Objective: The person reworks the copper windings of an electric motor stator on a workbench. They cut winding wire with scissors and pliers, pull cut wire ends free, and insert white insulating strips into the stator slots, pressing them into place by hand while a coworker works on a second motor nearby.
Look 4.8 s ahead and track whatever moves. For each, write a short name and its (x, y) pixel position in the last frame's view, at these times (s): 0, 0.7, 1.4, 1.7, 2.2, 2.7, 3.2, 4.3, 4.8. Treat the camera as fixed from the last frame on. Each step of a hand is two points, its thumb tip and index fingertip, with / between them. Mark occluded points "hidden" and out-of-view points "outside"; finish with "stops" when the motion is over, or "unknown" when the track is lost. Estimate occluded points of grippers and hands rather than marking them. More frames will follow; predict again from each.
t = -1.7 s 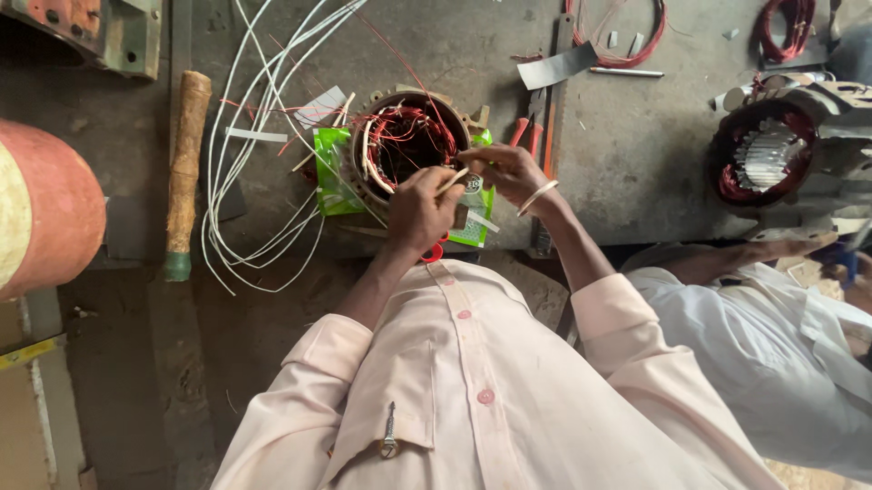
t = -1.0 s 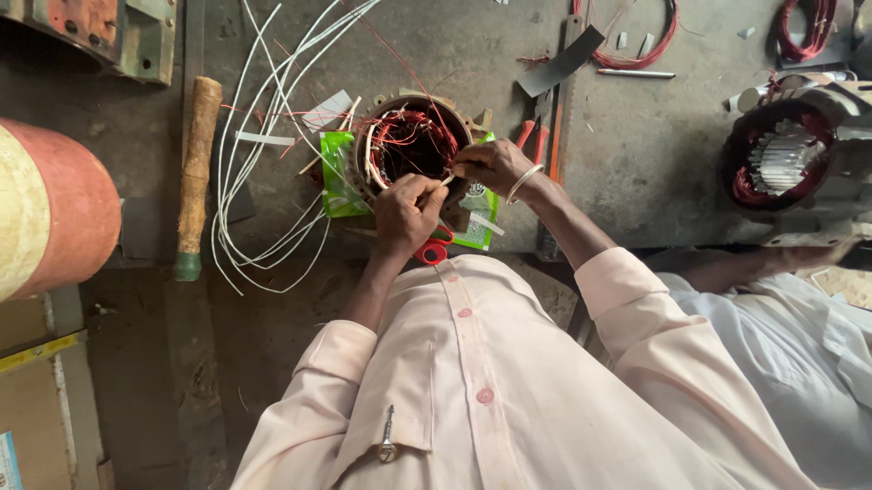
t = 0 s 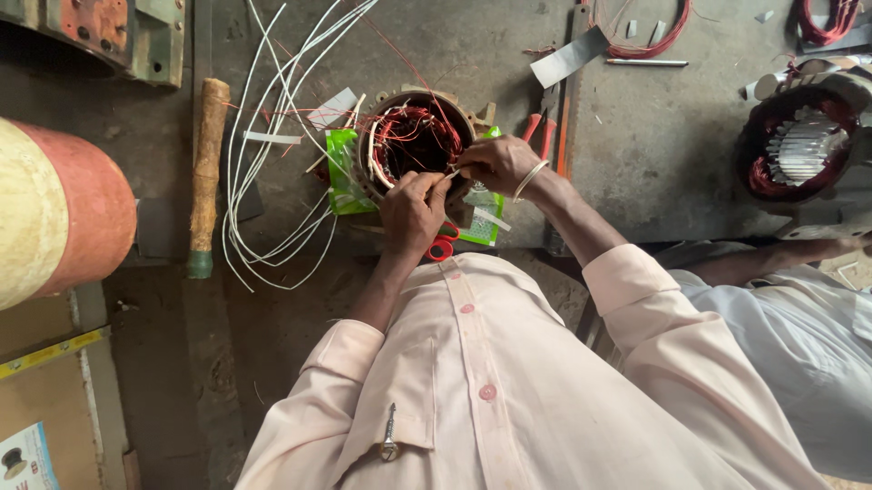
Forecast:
short cream sleeve piece: (450, 176) (443, 183) (452, 164) (455, 153) (453, 163) (454, 162) (444, 170) (461, 162) hidden
left hand: (447, 179)/(441, 177) (443, 195)/(435, 175) (445, 196)/(444, 181) (449, 190)/(449, 173) (440, 190)/(447, 179) (395, 211)/(397, 195) (434, 203)/(433, 193) (445, 200)/(448, 187) (465, 194)/(470, 177)
right hand: (464, 172)/(461, 165) (473, 172)/(467, 160) (465, 144)/(468, 128) (467, 131)/(479, 125) (470, 146)/(471, 128) (488, 174)/(477, 127) (481, 174)/(472, 138) (488, 141)/(492, 144) (474, 140)/(478, 126)

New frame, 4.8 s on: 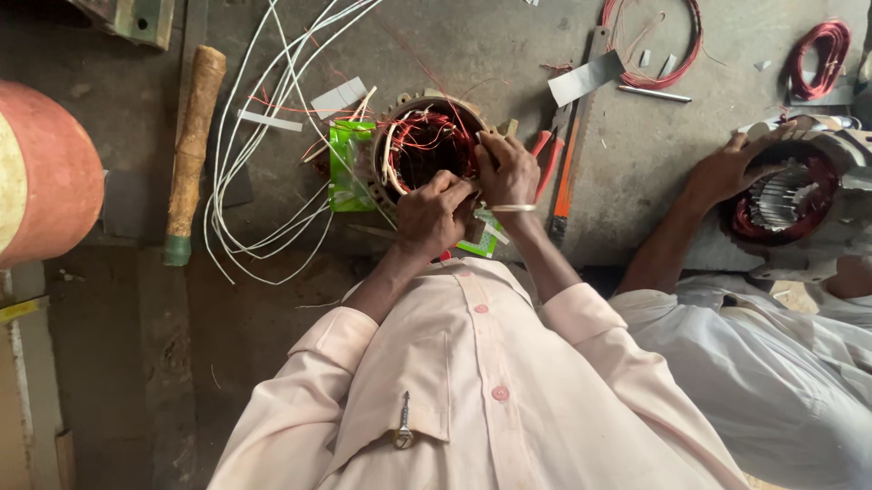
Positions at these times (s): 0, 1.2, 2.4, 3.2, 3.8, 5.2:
motor stator with copper windings: (431, 152) (431, 152) (424, 168) (447, 195) (450, 189) (449, 188)
left hand: (469, 203)/(476, 187) (419, 172)/(416, 162) (377, 200)/(350, 164) (422, 176)/(416, 167) (469, 259)/(488, 252) unknown
right hand: (480, 149)/(486, 135) (457, 152)/(460, 136) (451, 168)/(445, 145) (441, 172)/(428, 135) (511, 54)/(515, 56) (744, 210)/(763, 215)

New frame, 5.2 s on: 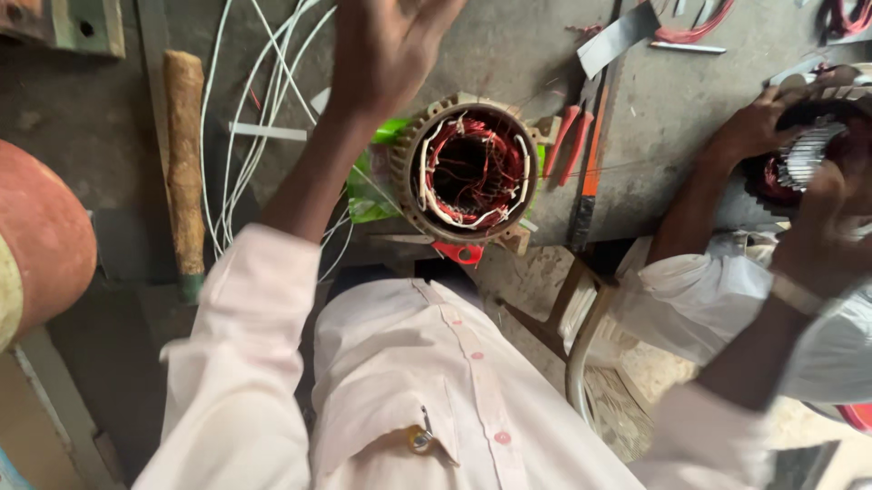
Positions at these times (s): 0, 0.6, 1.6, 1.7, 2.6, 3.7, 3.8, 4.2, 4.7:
motor stator with copper windings: (471, 169) (494, 177) (495, 200) (499, 203) (507, 196) (510, 204) (514, 201) (519, 195) (511, 178)
right hand: (795, 187)/(810, 188) (446, 223)/(454, 210) (511, 161)/(514, 130) (518, 164)/(527, 136) (425, 283)/(452, 237) (433, 284)/(458, 235) (435, 283)/(461, 233) (441, 281)/(466, 229) (427, 286)/(456, 217)

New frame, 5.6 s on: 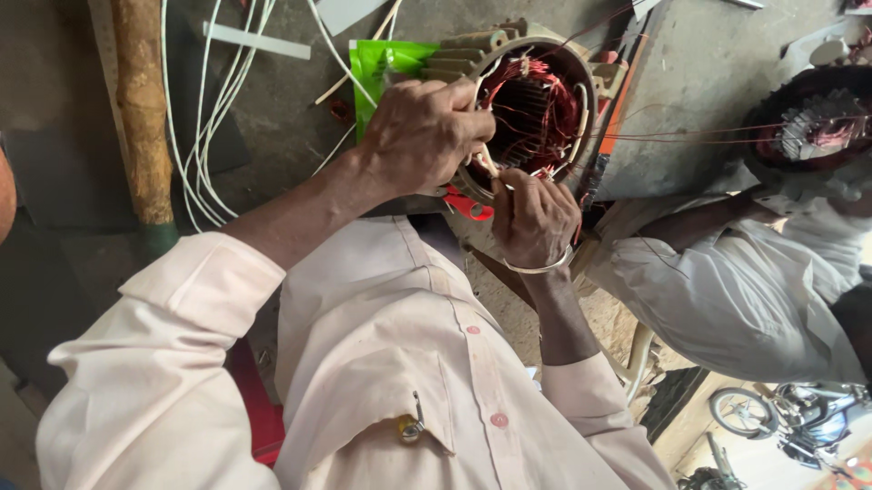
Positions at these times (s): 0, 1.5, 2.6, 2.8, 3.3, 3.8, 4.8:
left hand: (484, 147)/(480, 137) (476, 148)/(475, 153) (563, 34)/(558, 27) (562, 30)/(557, 23) (466, 99)/(473, 90) (466, 153)/(490, 125) (454, 185)/(456, 175)
right hand: (497, 178)/(505, 176) (513, 183)/(520, 175) (474, 194)/(495, 161) (471, 197)/(495, 164) (439, 214)/(465, 162) (441, 220)/(460, 167) (492, 227)/(520, 174)

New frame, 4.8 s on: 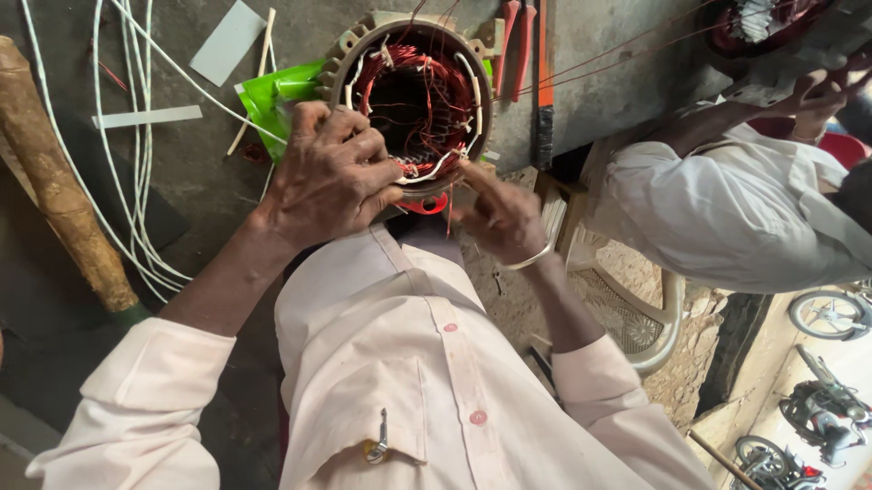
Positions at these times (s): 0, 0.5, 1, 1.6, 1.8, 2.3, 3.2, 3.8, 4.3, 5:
left hand: (391, 188)/(389, 178) (430, 193)/(435, 177) (427, 161)/(417, 149) (418, 151)/(410, 144) (422, 147)/(412, 146) (381, 162)/(331, 151) (270, 54)/(294, 49) (521, 149)/(513, 123) (249, 210)/(241, 200) (292, 99)/(293, 107)
right hand: (449, 215)/(457, 155) (461, 174)/(453, 133) (460, 161)/(441, 111) (453, 115)/(440, 94) (478, 143)/(464, 118) (671, 98)/(631, 97) (539, 275)/(553, 244) (486, 41)/(444, 32) (815, 89)/(768, 69) (413, 186)/(400, 152)

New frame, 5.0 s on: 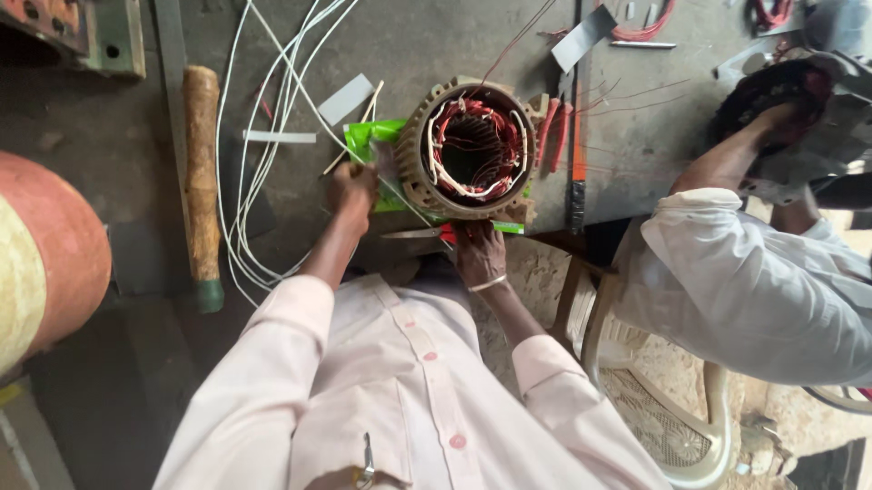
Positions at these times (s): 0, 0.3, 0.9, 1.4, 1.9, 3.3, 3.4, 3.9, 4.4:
red-handled scissors: (444, 233) (442, 231) (440, 243) (419, 252) (382, 235) (380, 224) stops
long white insulating sleeve: (308, 101) (308, 113) (299, 140) (317, 129) (334, 97) (356, 72) stops
short white sleeve piece: hidden hidden hidden hidden hidden (324, 230) (352, 223) (638, 266) (766, 209)
left hand: (375, 161)/(374, 168) (355, 149)/(354, 159) (375, 182)/(363, 187) (332, 208)/(336, 203) (325, 219)/(320, 208) (332, 237)/(331, 228) (362, 231)/(363, 227) (527, 174)/(545, 154) (650, 163)/(660, 155)
right hand: (460, 244)/(453, 212) (461, 236)/(448, 208) (449, 252)/(448, 233) (430, 269)/(413, 249) (396, 253)/(380, 232) (369, 245)/(359, 226) (388, 264)/(373, 253) (594, 267)/(587, 251) (710, 198)/(751, 167)

